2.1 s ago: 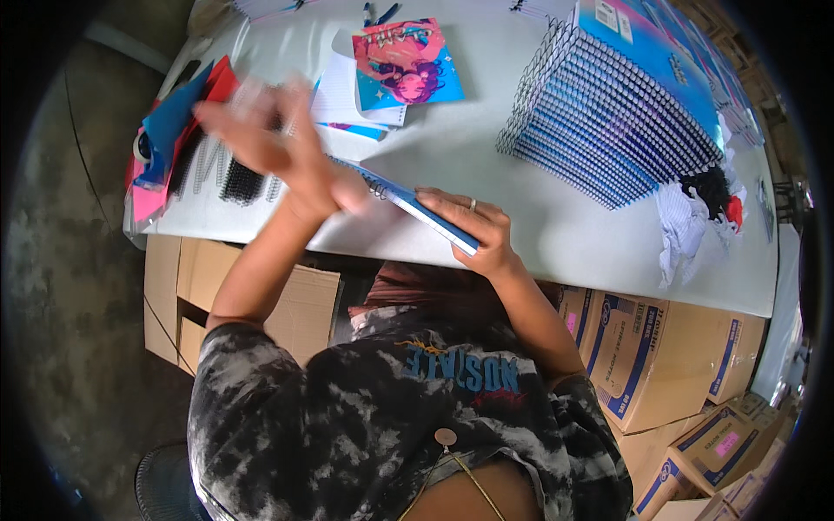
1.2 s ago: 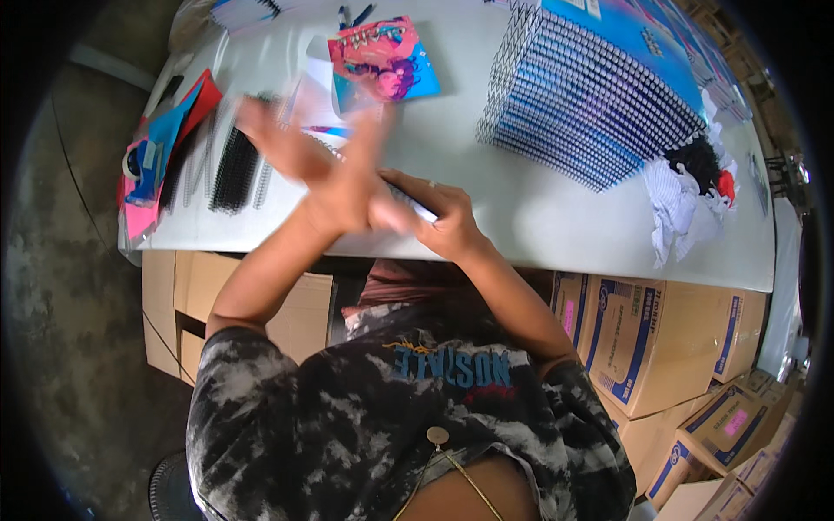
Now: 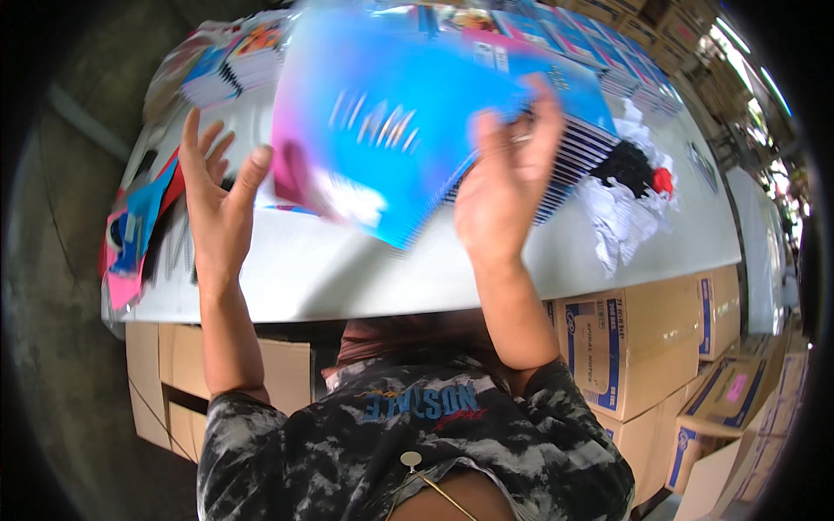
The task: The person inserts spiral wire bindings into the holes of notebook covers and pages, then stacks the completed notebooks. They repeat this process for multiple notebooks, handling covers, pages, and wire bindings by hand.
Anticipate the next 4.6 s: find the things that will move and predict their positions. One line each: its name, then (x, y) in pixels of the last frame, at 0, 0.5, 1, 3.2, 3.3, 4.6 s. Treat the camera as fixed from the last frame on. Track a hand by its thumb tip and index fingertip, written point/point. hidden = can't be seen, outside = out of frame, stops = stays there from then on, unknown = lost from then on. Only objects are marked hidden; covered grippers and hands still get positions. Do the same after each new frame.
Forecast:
blue and pink spiral notebook: (384, 124) (655, 40) (629, 42) (530, 70) stops
blue and pink Glam Girl notebook: (330, 144) (330, 144) (330, 144) (380, 218) stops

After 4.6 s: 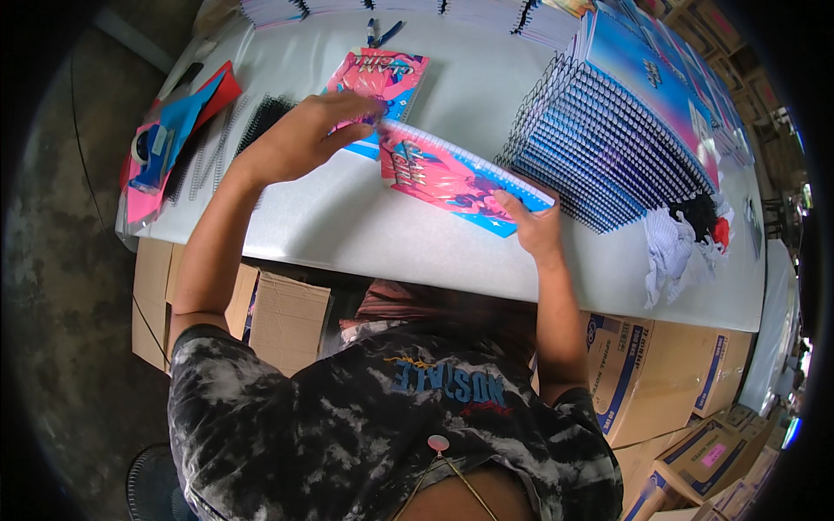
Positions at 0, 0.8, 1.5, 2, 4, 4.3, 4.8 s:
blue and pink Glam Girl notebook: (459, 180) (445, 205) (439, 227) (436, 238) (446, 211) (443, 218) (419, 208)
black spiral wire coil: (371, 121) (376, 157) (342, 167) (305, 166) (384, 169) (371, 163) (377, 168)
left hand: (368, 130)/(367, 118) (399, 202)/(369, 113) (399, 272)/(374, 196) (390, 241)/(341, 164) unknown
right hand: (498, 192)/(494, 173) (482, 221)/(473, 199) (455, 246)/(450, 224) (448, 246)/(440, 225) (444, 237)/(445, 209) (451, 231)/(445, 208) (438, 235)/(433, 210)

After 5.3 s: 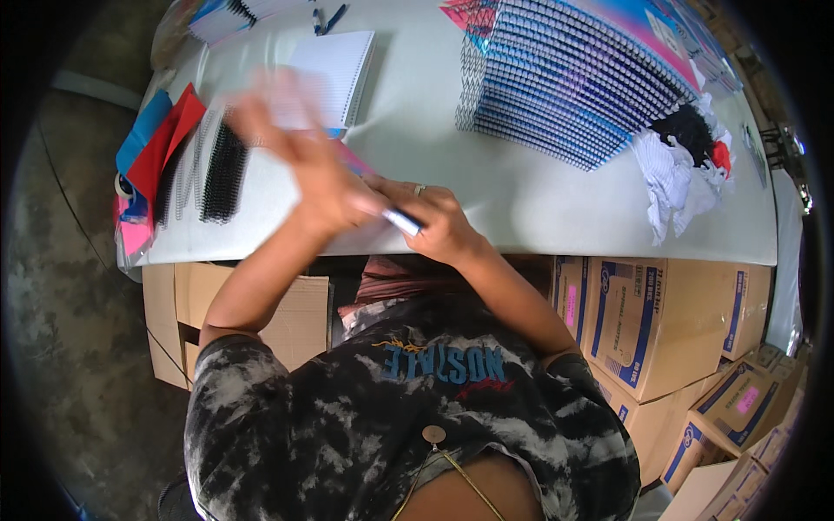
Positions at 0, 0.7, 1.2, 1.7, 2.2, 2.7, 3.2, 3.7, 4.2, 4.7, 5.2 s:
blue and pink Glam Girl notebook: (365, 182) (346, 163) (385, 214) (393, 134) outside outside stops
black spiral wire coil: (341, 131) (373, 106) (410, 154) (495, 88) (605, 17) (596, 25) (594, 28) hidden hidden hidden hidden
pink illustrated cover sheet: (467, 18) (467, 18) (467, 18) (467, 18) (467, 18) (467, 18) (467, 18) (467, 18) (475, 23) (425, 28) (419, 57)
left hand: (406, 228)/(388, 168) (321, 195)/(304, 149) (351, 161)/(356, 146) (324, 115)/(285, 57) outside outside outside (372, 79)/(347, 59) (355, 138)/(335, 83) (353, 126)/(341, 83) (335, 98)/(326, 81)
right hand: (393, 207)/(381, 172) (341, 237)/(330, 134) (378, 170)/(390, 154) (469, 93)/(489, 63) (715, 75)/(738, 92) (704, 52)/(687, 56) (700, 62)/(701, 66) (495, 103)/(497, 82) (426, 49)/(458, 33) (403, 55)/(439, 43) (388, 109)/(422, 74)

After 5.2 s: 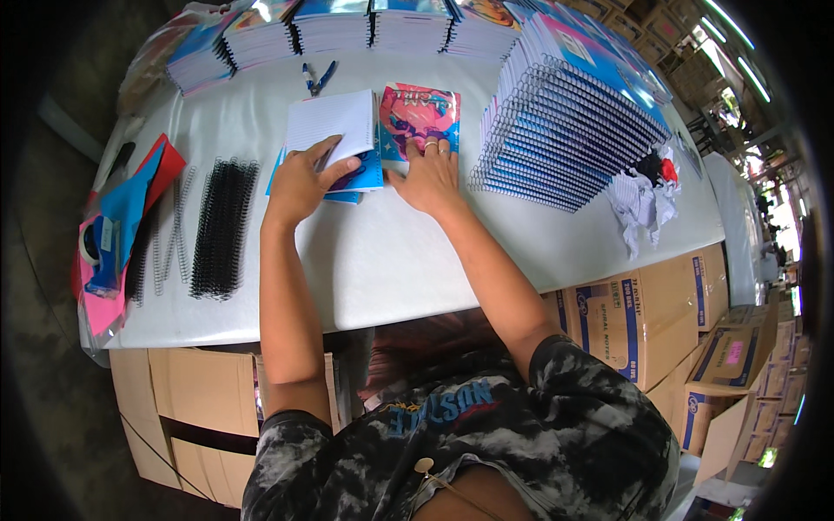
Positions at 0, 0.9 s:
pink illustrated cover sheet: (420, 121) (437, 68)
left hand: (354, 160)/(334, 142) (335, 180)/(337, 146)
right hand: (390, 175)/(419, 139) (429, 102)/(446, 81)

